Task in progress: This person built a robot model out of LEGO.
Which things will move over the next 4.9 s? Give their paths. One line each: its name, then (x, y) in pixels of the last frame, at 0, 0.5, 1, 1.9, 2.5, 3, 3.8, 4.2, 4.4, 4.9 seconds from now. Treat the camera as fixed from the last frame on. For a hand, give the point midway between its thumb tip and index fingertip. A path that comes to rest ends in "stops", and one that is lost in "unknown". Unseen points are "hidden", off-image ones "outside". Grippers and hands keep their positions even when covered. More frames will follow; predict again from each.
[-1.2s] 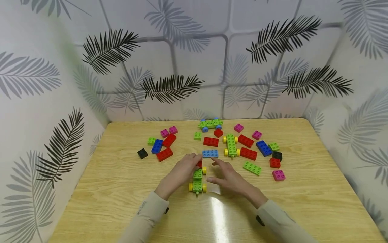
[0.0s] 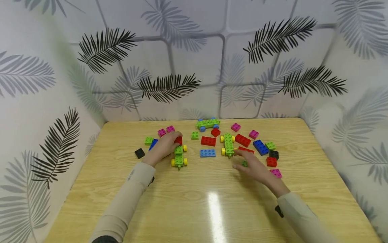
green LEGO car base with yellow wheels: (229, 144) (229, 144) (228, 145) (226, 153) (225, 163) (222, 170) (221, 175) stops
left hand: (184, 139) (183, 140) (189, 155) (211, 166) (217, 165) (218, 166) stops
right hand: (231, 155) (231, 140) (227, 139) (225, 149) (224, 158) (221, 165) (220, 169) (221, 169) (223, 165) (258, 154)

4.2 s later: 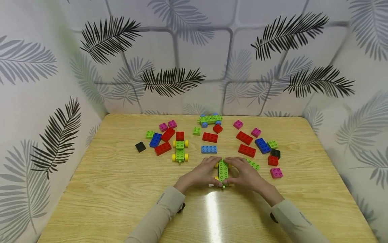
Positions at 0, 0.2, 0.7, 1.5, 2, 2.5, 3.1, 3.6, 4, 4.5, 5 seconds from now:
pink 2x2 LEGO brick: (276, 173) (276, 173) (276, 173) (272, 169) (249, 164) (229, 167) (227, 166) stops
right hand: (222, 167) (224, 163) (261, 153) (264, 165) (243, 160) (224, 164) (222, 163) stops

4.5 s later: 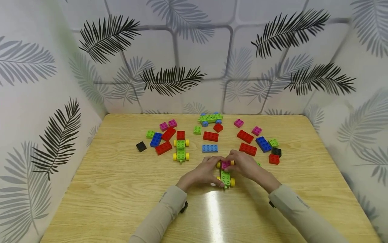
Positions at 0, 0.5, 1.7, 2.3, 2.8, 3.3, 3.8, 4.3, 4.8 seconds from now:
lime green 2x4 LEGO plate: (253, 163) (253, 163) (253, 163) (251, 163) (249, 167) (248, 167) (244, 164) (240, 160) (228, 166)
right hand: (222, 163) (222, 164) (225, 161) (247, 161) (243, 164) (243, 163) (239, 160) (236, 158) (224, 163)

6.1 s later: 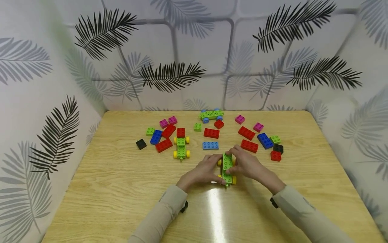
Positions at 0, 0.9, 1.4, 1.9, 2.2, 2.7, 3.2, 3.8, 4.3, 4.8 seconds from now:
red 2x2 LEGO brick: (276, 156) (276, 156) (275, 156) (276, 159) (273, 160) (261, 161) (242, 158) (230, 157) stops
right hand: (224, 161) (242, 153) (266, 151) (268, 156) (266, 158) (256, 158) (238, 154) (227, 154) stops

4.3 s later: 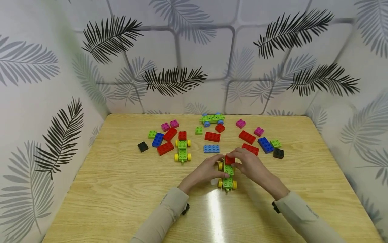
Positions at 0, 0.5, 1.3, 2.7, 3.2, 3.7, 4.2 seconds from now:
green LEGO car base with yellow wheels: (227, 176) (227, 177) (227, 176) (228, 178) (230, 179) (235, 174) (236, 160)
lime green 2x4 LEGO plate: (229, 167) (229, 167) (229, 167) (229, 169) (231, 170) (237, 165) (236, 152)
red 2x2 LEGO brick: (230, 159) (229, 160) (229, 159) (229, 160) (231, 161) (237, 156) (236, 143)
left hand: (227, 162) (227, 162) (227, 162) (228, 163) (225, 163) (218, 155) (211, 146)
right hand: (227, 158) (227, 159) (227, 158) (226, 160) (228, 161) (233, 157) (232, 143)

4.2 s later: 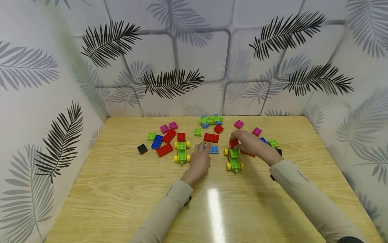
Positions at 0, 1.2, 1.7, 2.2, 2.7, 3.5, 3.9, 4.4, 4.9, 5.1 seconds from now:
green LEGO car base with yellow wheels: (235, 160) (234, 148) stops
lime green 2x4 LEGO plate: (235, 152) (234, 140) stops
red 2x2 LEGO brick: (234, 143) (233, 133) stops
light blue 2x4 LEGO plate: (211, 150) (211, 157) (211, 167) (211, 172) stops
red 2x4 LEGO brick: (249, 151) (249, 151) (249, 149) (250, 149) (245, 150) (222, 171) stops
left hand: (210, 147) (210, 155) (209, 164) (209, 169) stops
right hand: (230, 144) (243, 140) (243, 146) (244, 147) (239, 149) (216, 168) stops

